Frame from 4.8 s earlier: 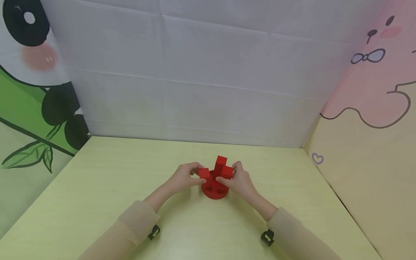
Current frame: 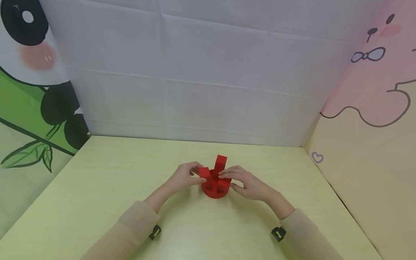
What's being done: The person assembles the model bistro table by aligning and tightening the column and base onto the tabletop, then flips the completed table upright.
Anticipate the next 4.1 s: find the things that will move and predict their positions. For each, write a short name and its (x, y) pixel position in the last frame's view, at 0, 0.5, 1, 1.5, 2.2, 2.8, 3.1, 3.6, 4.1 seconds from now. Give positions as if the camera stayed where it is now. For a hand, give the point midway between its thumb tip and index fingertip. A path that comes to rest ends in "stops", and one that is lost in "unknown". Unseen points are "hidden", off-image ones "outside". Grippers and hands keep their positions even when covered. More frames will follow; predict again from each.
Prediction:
right hand: (219, 181) (215, 176) (216, 175) (216, 172) (217, 174) (221, 178) stops

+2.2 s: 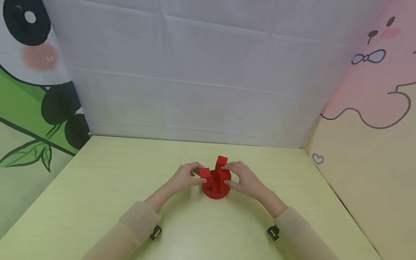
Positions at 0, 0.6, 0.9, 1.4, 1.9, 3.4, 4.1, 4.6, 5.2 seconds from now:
red round model table: (216, 188) (216, 188) (215, 188) (215, 188) (216, 188) (215, 188) (216, 188) (215, 186) (210, 170)
red block table leg: (224, 178) (227, 177) (227, 177) (227, 178) (228, 179) (229, 183) (229, 183) (228, 177) (224, 157)
left hand: (201, 175) (200, 175) (200, 175) (200, 175) (200, 175) (201, 175) (201, 175) (202, 172) (196, 155)
right hand: (218, 175) (222, 179) (221, 175) (221, 176) (221, 177) (223, 182) (223, 183) (225, 178) (214, 177)

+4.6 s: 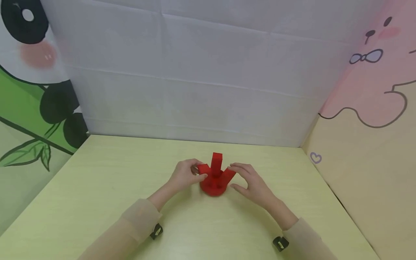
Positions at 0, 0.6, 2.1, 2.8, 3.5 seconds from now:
red round model table: (213, 185) (208, 169) (210, 174) (211, 173) (211, 170)
red block table leg: (227, 176) (223, 156) (224, 159) (223, 173) (222, 186)
left hand: (200, 171) (195, 154) (191, 177) (196, 174) (196, 169)
right hand: (224, 177) (213, 176) (217, 169) (219, 166) (215, 169)

